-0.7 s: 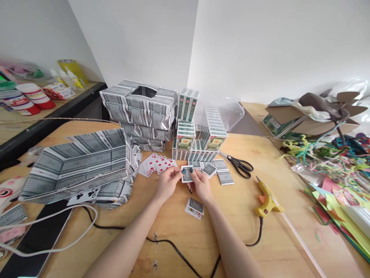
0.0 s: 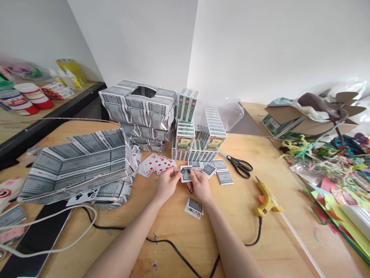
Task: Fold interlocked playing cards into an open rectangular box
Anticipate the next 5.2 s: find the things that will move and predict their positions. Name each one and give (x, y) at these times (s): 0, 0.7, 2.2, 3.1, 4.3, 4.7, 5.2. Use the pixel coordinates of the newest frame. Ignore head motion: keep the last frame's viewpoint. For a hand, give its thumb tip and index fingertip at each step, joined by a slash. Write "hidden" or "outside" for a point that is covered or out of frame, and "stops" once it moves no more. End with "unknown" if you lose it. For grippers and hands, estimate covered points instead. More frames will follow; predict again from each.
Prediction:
left hand: (183, 173)/(182, 176) (179, 169)/(178, 177) (185, 174)/(181, 183) (187, 176)/(183, 184) (183, 171)/(181, 181) (181, 171)/(181, 181) (175, 169)/(176, 172)
right hand: (190, 170)/(189, 183) (186, 177)/(186, 184) (189, 174)/(187, 179) (195, 169)/(190, 177) (188, 173)/(186, 183) stops

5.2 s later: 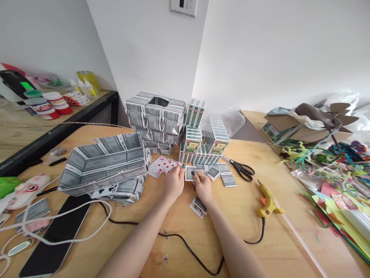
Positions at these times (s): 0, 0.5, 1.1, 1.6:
folded playing card with patterned back: (191, 174) (203, 172) (192, 174) hidden
red number playing card: (173, 164) (176, 167) (180, 171) (187, 172)
left hand: (182, 170)/(183, 173) (176, 175)/(174, 162) (182, 176)/(177, 166) (191, 177)/(190, 164)
right hand: (194, 173)/(193, 181) (203, 171)/(203, 168) (194, 176)/(192, 170) (196, 171)/(194, 171)

